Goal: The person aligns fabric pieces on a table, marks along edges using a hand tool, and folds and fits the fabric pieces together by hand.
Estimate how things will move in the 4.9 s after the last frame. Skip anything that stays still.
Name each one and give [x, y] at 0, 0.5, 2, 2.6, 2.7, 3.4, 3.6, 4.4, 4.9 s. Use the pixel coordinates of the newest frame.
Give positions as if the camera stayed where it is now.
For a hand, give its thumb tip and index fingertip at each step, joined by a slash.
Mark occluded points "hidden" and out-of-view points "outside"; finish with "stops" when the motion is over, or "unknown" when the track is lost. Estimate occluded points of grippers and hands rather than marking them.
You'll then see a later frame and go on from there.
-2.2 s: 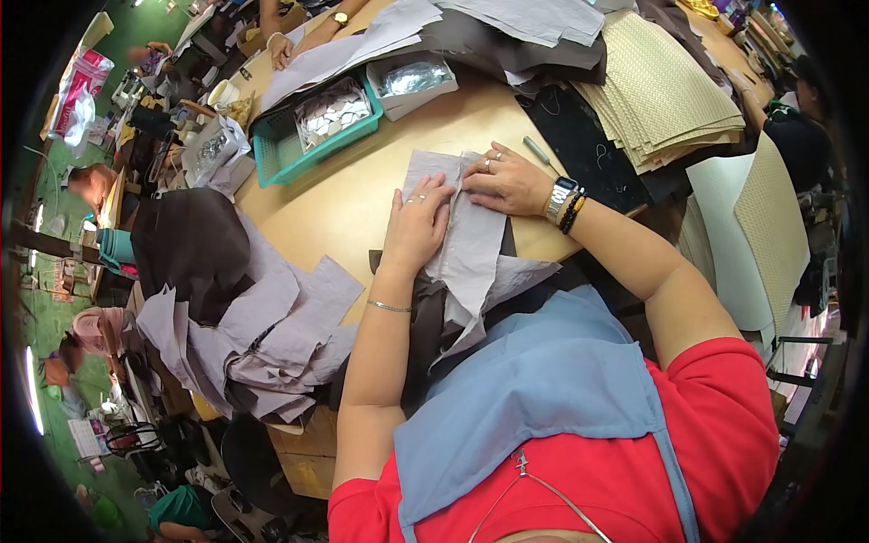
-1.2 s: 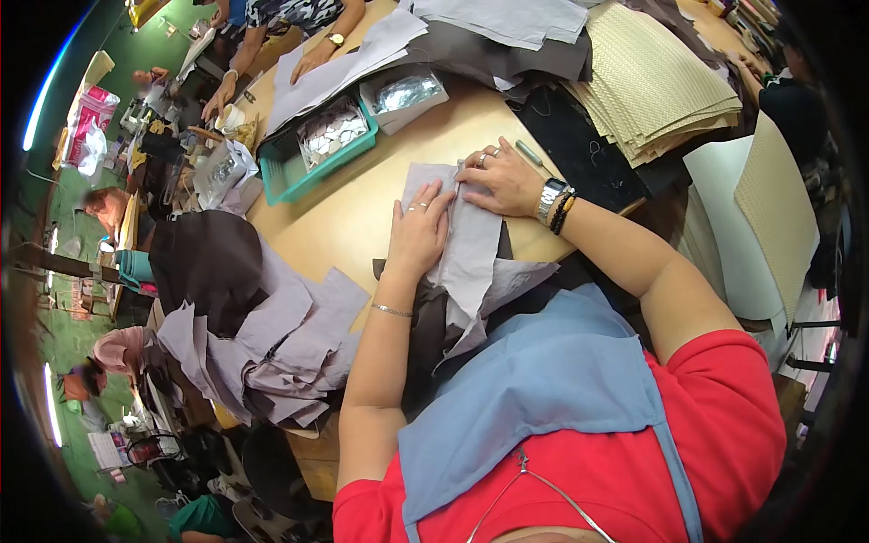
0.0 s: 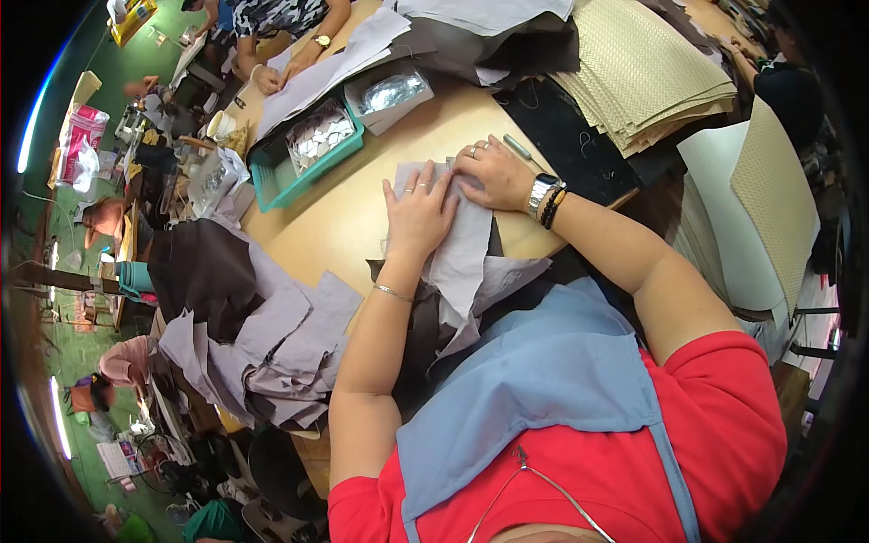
lilac and dark brown sewn fabric piece: [456, 262] [455, 263] [457, 266] [455, 266] [455, 265] [460, 268] [462, 268] [452, 278] [448, 284]
left hand: [453, 198]/[444, 171] [455, 199]/[444, 177] [455, 206]/[442, 185] [456, 210]/[444, 188] [453, 212]/[443, 193] [447, 261]/[437, 243] [449, 266]/[437, 246] [448, 299]/[436, 282] [444, 303]/[428, 287]
right hand: [465, 186]/[458, 170] [464, 186]/[452, 171] [465, 181]/[447, 169] [466, 191]/[441, 172] [466, 191]/[444, 176] [471, 199]/[444, 197] [471, 204]/[442, 204] [466, 238]/[439, 235] [466, 265]/[438, 263]

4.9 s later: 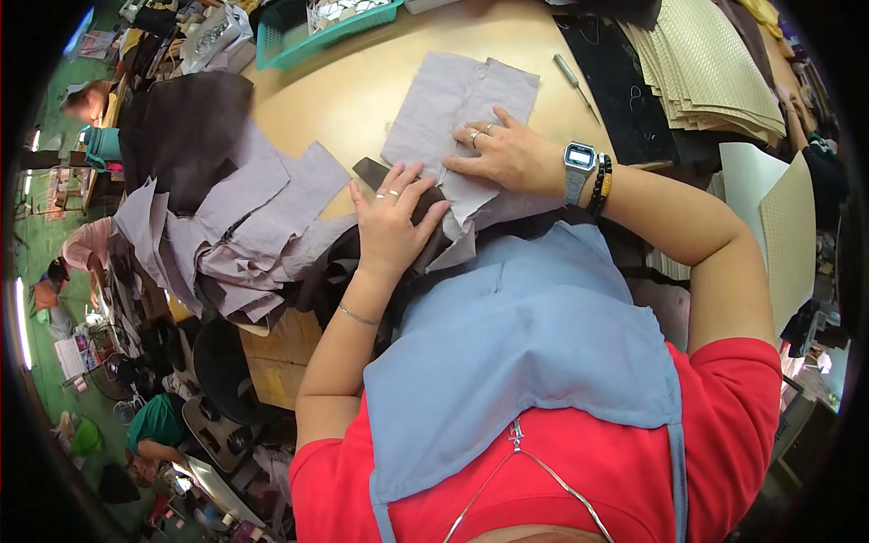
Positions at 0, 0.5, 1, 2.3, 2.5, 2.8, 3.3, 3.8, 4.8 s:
lilac and dark brown sewn fabric piece: [454, 185] [450, 189] [444, 188] [457, 138] [462, 137] [462, 137] [462, 135] [469, 135] [470, 134]
left hand: [444, 205]/[431, 183] [443, 205]/[428, 186] [432, 185]/[417, 187] [445, 90]/[445, 94] [448, 92]/[447, 96] [450, 94]/[446, 94] [453, 99]/[446, 99] [457, 98]/[453, 98] [457, 102]/[455, 103]
right hand: [480, 170]/[448, 159] [479, 175]/[443, 174] [457, 184]/[456, 174] [452, 108]/[453, 97] [467, 103]/[468, 95] [455, 91]/[465, 101] [460, 97]/[467, 104] [467, 98]/[471, 102] [466, 104]/[475, 107]

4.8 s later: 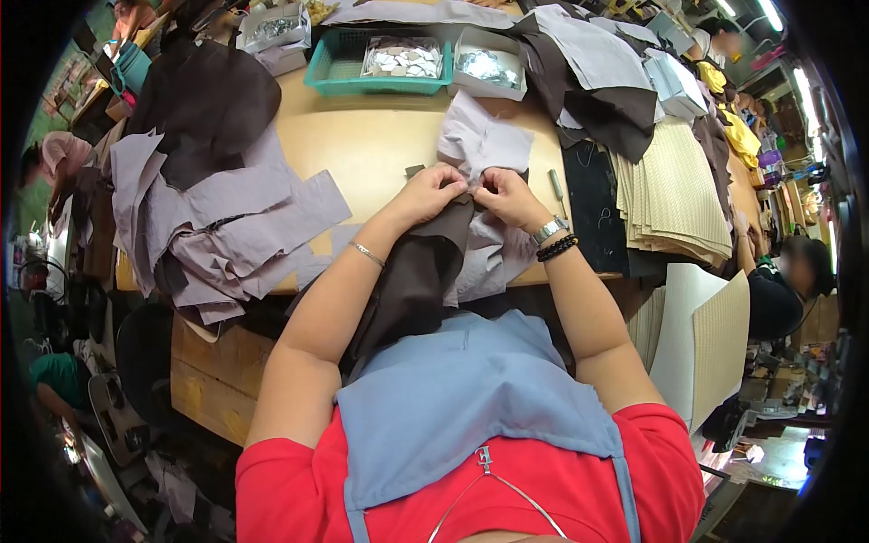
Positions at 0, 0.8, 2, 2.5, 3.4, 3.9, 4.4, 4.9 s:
lilac and dark brown sewn fabric piece: [464, 217] [462, 219] [459, 236] [464, 237] [454, 248] stops
left hand: [464, 187]/[460, 187] [460, 188]/[451, 182] [457, 258]/[434, 198] [451, 261]/[443, 215] [438, 269]/[440, 231] [430, 265]/[447, 250] [411, 267]/[432, 250] [417, 267]/[435, 249]
right hand: [470, 191]/[475, 196] [476, 188]/[480, 194] [487, 169]/[486, 160] [486, 181]/[474, 168] [479, 237]/[470, 223] [478, 270]/[461, 225] [469, 287]/[451, 233] [469, 292]/[451, 232]

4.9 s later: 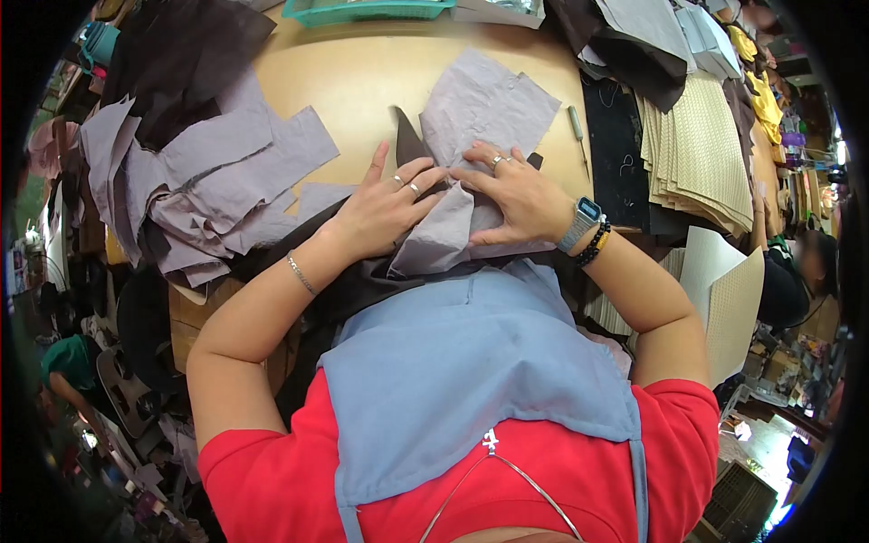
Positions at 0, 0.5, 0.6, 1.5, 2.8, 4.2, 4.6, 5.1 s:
lilac and dark brown sewn fabric piece: [454, 195] [453, 198] [456, 198] [463, 186] [444, 210] [744, 199] [757, 224] [759, 226]
dark brown fabric piece with lilac lining: [185, 68] [185, 68] [185, 68] [185, 68] [185, 68] [185, 68] [181, 38] [348, 53]
left hand: [414, 210]/[435, 190] [418, 205]/[440, 184] [425, 201]/[447, 177] [418, 206]/[447, 177] unknown
right hand: [473, 240]/[454, 172] [468, 236]/[455, 162] [470, 233]/[456, 157] [489, 158]/[502, 92] [490, 204]/[491, 188] [747, 266]/[759, 255] [752, 264]/[775, 275] [587, 135]/[595, 133]

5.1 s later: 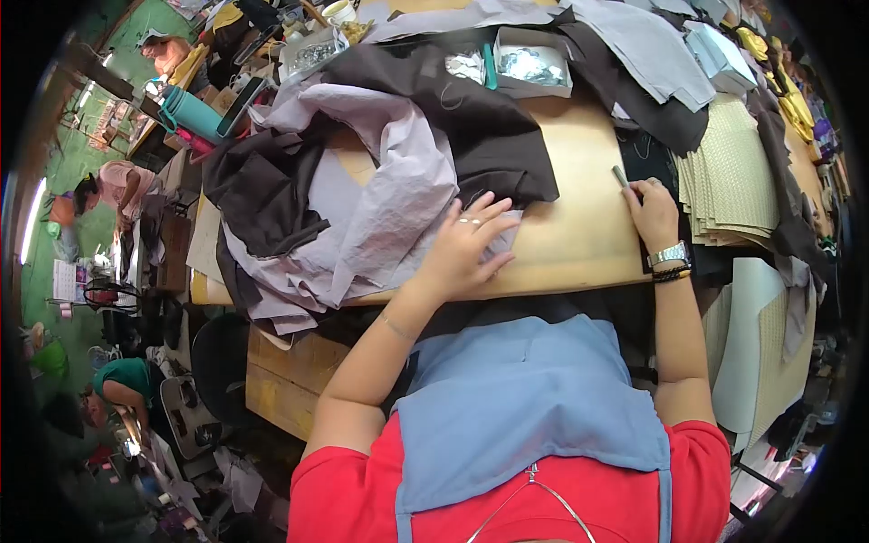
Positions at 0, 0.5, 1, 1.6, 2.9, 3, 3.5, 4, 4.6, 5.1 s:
dark brown fabric piece with lilac lining: [414, 143] [448, 186] [508, 149] [516, 160] [474, 207] [470, 204] [508, 145] [537, 126] [484, 196] [484, 203]
awl with gray-green handle: [623, 181] [582, 217] [652, 173] [630, 235] [593, 212] [571, 194] [659, 73] [696, 58] [631, 212] [675, 217]
left hand: [506, 255]/[510, 215] [364, 190]/[368, 176] [510, 215]/[495, 166] [486, 212]/[487, 205] [445, 227]/[423, 195] [432, 217]/[423, 208] [406, 214]/[402, 193] [384, 154]/[388, 143] [454, 242]/[432, 197] [480, 291]/[476, 286]
right hand: [627, 190]/[634, 187] [548, 223]/[564, 204] [633, 159]/[640, 162] [603, 230]/[622, 230] [563, 219]/[584, 205] [547, 205]/[563, 187] [637, 61]/[648, 61] [682, 47]/[690, 46] [608, 220]/[627, 207] [662, 197]/[655, 181]

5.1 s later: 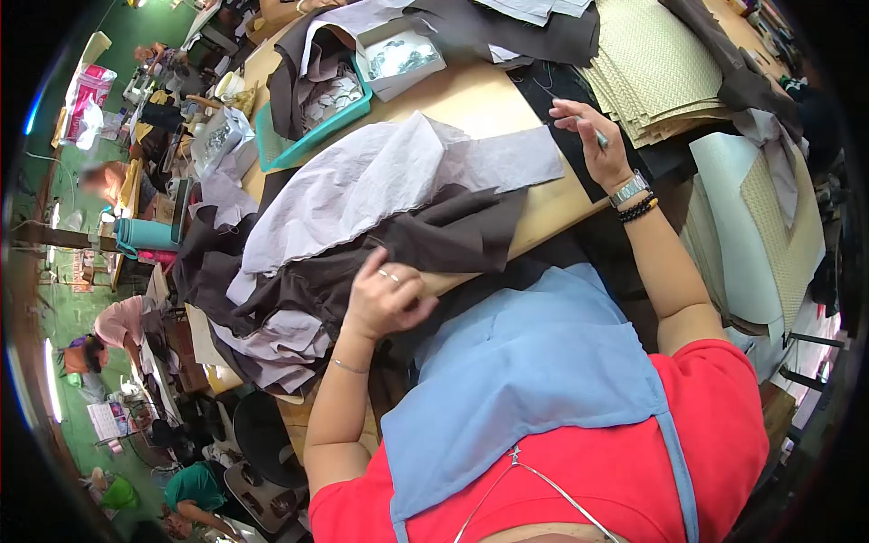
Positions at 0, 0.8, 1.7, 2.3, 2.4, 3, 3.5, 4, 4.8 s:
dark brown fabric piece with lilac lining: [394, 210] [395, 212] [284, 227] [379, 265] [423, 238] [439, 227] [434, 241] [448, 243] [447, 256]
awl with gray-green handle: [595, 133] [541, 162] [382, 81] [514, 100] [550, 102] [517, 135] [475, 250] [513, 159] [532, 154]
left hand: [428, 291]/[419, 289] [426, 183]/[425, 184] [150, 326]/[141, 344] [280, 167]/[280, 174] [359, 152]/[355, 167] [387, 162]/[378, 169] [424, 168]/[417, 153] [450, 205]/[425, 156] [470, 261]/[448, 182]
right hand: [568, 119]/[558, 107] [501, 173]/[500, 136] [254, 112]/[259, 93] [466, 93]/[447, 110] [516, 87]/[503, 98] [481, 132]/[509, 122] [459, 246]/[468, 246] [511, 153]/[503, 150] [525, 148]/[526, 146]

